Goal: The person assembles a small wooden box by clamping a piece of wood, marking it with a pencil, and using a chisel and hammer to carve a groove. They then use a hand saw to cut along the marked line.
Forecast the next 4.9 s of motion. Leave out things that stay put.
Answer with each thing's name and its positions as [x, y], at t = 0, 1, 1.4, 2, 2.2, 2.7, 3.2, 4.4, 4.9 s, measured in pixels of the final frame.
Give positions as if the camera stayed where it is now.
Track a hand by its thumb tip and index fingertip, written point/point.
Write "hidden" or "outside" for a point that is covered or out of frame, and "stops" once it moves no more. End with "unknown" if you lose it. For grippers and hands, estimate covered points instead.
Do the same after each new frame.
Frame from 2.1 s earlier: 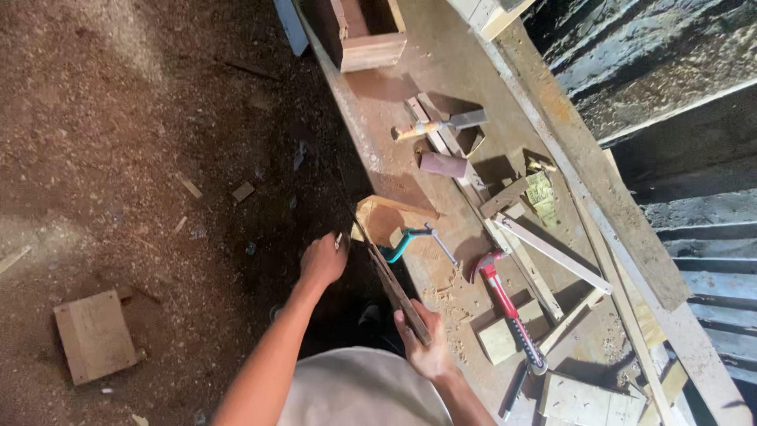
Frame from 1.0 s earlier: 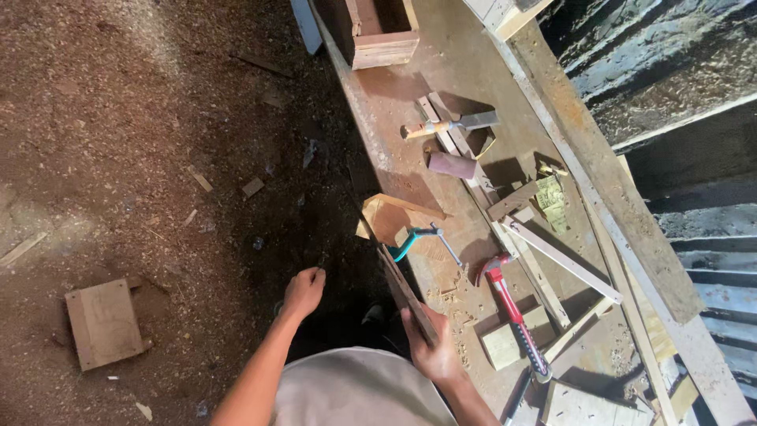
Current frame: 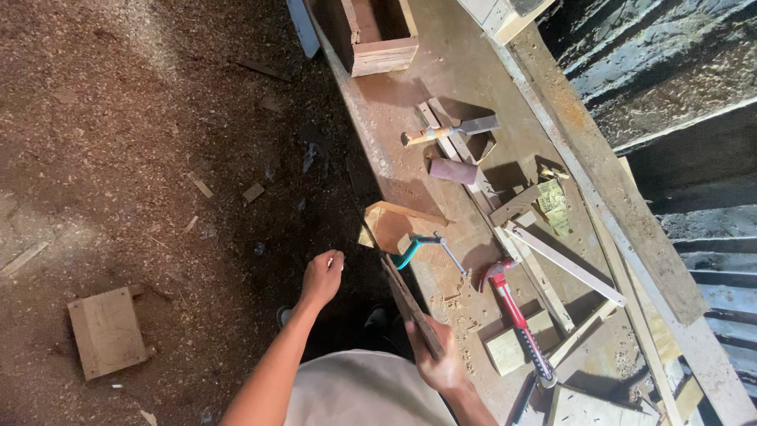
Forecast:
hand saw: [377, 246] [368, 229] [366, 223] [373, 241] [376, 245] [374, 235] [369, 268] [381, 239] [402, 222]
left hand: [339, 252]/[339, 262] [326, 246]/[326, 256] [324, 250]/[324, 263] [328, 253]/[328, 261] [328, 254]/[330, 264] [332, 253]/[330, 264] [312, 253]/[314, 270] [359, 227]/[354, 224] [348, 220]/[349, 222]
right hand: [409, 323]/[415, 337] [391, 298]/[397, 308] [387, 308]/[394, 315] [398, 324]/[407, 337] [401, 324]/[408, 334] [400, 313]/[407, 330] [401, 344]/[407, 356] [411, 344]/[426, 356] [417, 347]/[421, 354]

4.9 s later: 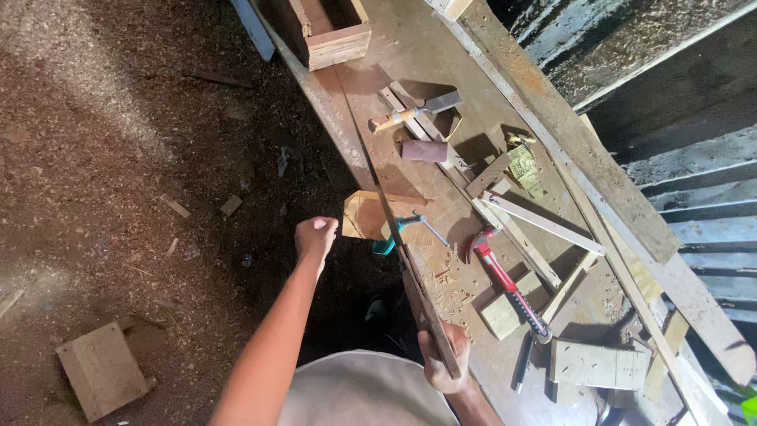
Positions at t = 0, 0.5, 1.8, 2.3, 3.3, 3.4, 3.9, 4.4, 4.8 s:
hand saw: [388, 213] [474, 222] [574, 239] [564, 236] stops
red claw hammer: [504, 278] [504, 278] [504, 278] [513, 281] [488, 235] [489, 237] [488, 213] [479, 223] [484, 223]
wooden-handled chisel: [415, 112] [415, 112] [415, 112] [415, 112] [413, 131] [418, 129] [384, 111] [338, 207] [330, 229]
left hand: [335, 219]/[336, 221] [417, 264]/[416, 270] [537, 309]/[526, 296] [576, 310]/[569, 291] [410, 138]/[404, 116] [411, 133]/[407, 120] [371, 71]/[360, 80] [306, 183]/[312, 185] [291, 210]/[301, 212]
right hand: [420, 332]/[425, 338] [454, 309]/[458, 318] [561, 321]/[579, 301] [531, 303]/[537, 291] [485, 242]/[476, 245] [484, 244]/[475, 247] [489, 221]/[477, 225] [486, 237]/[473, 240] [492, 241]/[474, 236]

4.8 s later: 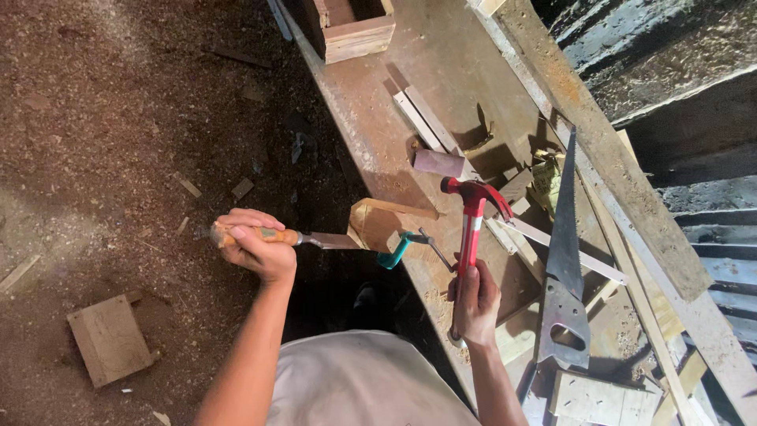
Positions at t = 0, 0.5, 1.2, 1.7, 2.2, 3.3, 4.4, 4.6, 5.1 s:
red claw hammer: [470, 243] [471, 248] [442, 257] [440, 258] [438, 263] [348, 182] [390, 173] [389, 180] [371, 181]
wooden-handled chisel: [296, 238] [300, 226] [309, 212] [319, 201] [323, 203] [330, 205] [335, 203] [333, 206] [327, 214]
left hand: [236, 224]/[254, 224] [248, 205]/[260, 212] [273, 185]/[276, 192] [294, 167]/[294, 175] [304, 160]/[301, 173] [321, 162]/[314, 178] [348, 166]/[328, 184] [340, 161]/[323, 180] [328, 167]/[313, 190]
right hand: [474, 266]/[456, 257] [471, 274]/[456, 266] [445, 280]/[433, 273] [444, 281]/[431, 276] [444, 284]/[427, 275] [378, 213]/[381, 199] [411, 205]/[409, 192] [407, 206]/[405, 191] [392, 213]/[398, 204]

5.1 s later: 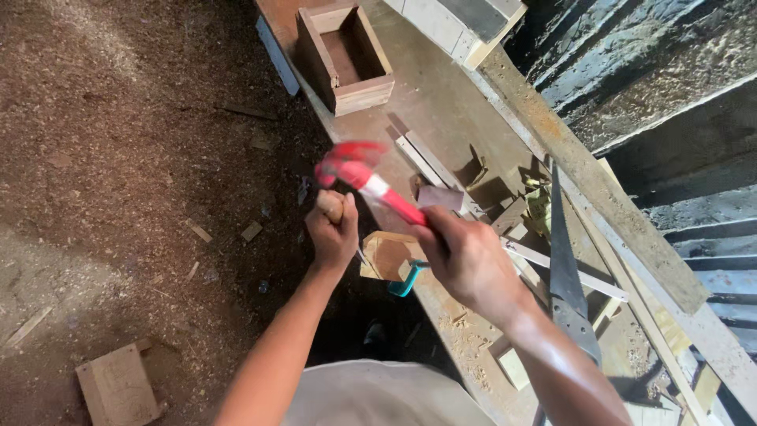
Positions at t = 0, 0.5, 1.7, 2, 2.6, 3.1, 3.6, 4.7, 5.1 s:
red claw hammer: [399, 205] [425, 192] [415, 229] [416, 228] [417, 227] [416, 225] [425, 155] [412, 188] [421, 175]
wooden-handled chisel: [351, 239] [351, 239] [322, 222] [325, 220] [331, 218] [337, 217] [352, 226] [359, 225] [361, 212]
left hand: [352, 197]/[339, 218] [345, 202]/[336, 218] [290, 172]/[292, 189] [295, 169]/[300, 184] [302, 165]/[303, 176] [321, 169]/[320, 181] [345, 173]/[338, 182] [364, 174]/[358, 172] [375, 180]/[368, 182]
right hand: [416, 232]/[420, 225] [438, 221]/[437, 220] [421, 246]/[417, 255] [422, 245]/[417, 253] [423, 244]/[418, 254] [423, 242]/[417, 254] [440, 188]/[431, 186] [429, 214]/[433, 206] [435, 200]/[448, 203]

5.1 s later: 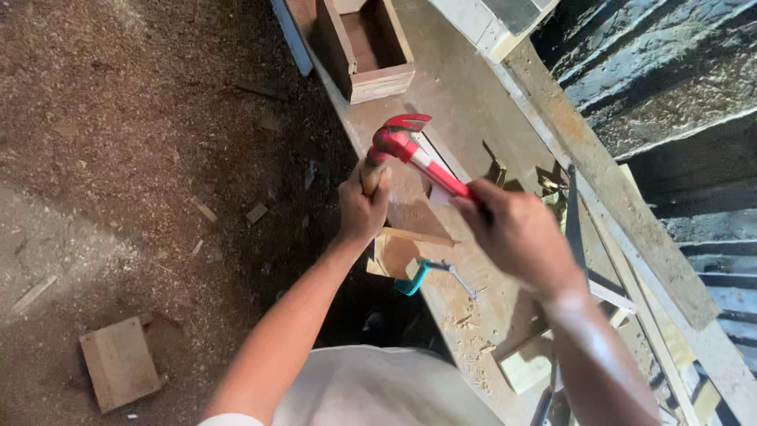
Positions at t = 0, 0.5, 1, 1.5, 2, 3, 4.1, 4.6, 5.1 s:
red claw hammer: [440, 175] [443, 183] [450, 184] [450, 188] [447, 190] [448, 196] [412, 249] [408, 304] [404, 305]
wooden-handled chisel: [370, 207] [357, 230] [305, 220] [315, 217] [316, 217] [316, 219] [272, 230] [298, 264] [301, 265]
left hand: [386, 176]/[379, 177] [361, 180]/[359, 191] [261, 177]/[267, 191] [276, 169]/[283, 185] [276, 171]/[283, 186] [280, 171]/[284, 186] [237, 187]/[239, 204] [275, 225]/[277, 240] [281, 225]/[282, 241]
right hand: [453, 202]/[465, 206] [456, 208]/[462, 208] [459, 207]/[457, 202] [462, 211]/[458, 204] [458, 213]/[456, 214] [455, 215]/[456, 217] [420, 268]/[423, 260] [414, 315]/[412, 304] [408, 314]/[405, 305]

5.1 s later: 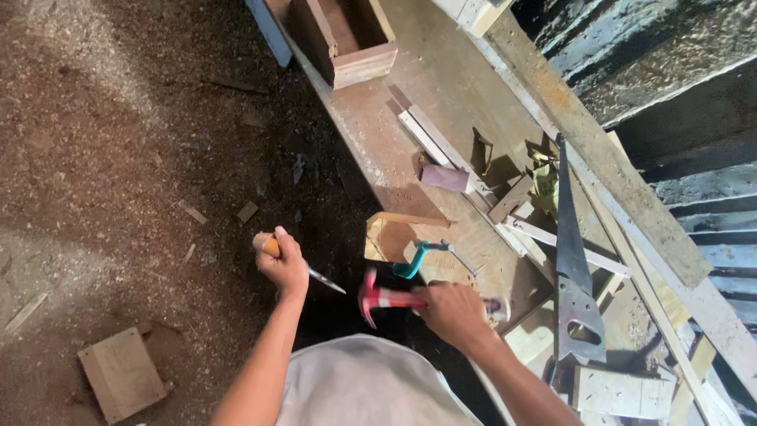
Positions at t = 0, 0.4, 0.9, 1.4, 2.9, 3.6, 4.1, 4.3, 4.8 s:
hand saw: [572, 257] [572, 257] [572, 257] [572, 257] [572, 257] [566, 250] [551, 247] [539, 246] [539, 213]
red claw hammer: [412, 299] [404, 301] [424, 328] [409, 303] [475, 254] [480, 263] stops
wooden-handled chisel: [305, 269] [312, 268] [326, 267] [320, 266] [429, 195] [439, 199] stops
left hand: [281, 230]/[283, 247] [287, 229]/[291, 243] [302, 224]/[304, 237] [295, 225]/[295, 239] [411, 179]/[406, 181] [356, 228]/[342, 216] [358, 226]/[344, 212] [353, 227]/[344, 214] [354, 230]/[352, 219]
right hand: [416, 309]/[413, 299] [407, 314]/[413, 305] [427, 342]/[430, 330] [410, 313]/[417, 308] [473, 272]/[476, 264] [530, 325]/[565, 320] [509, 328]/[529, 316] [499, 308]/[509, 305] [519, 308]/[510, 316]

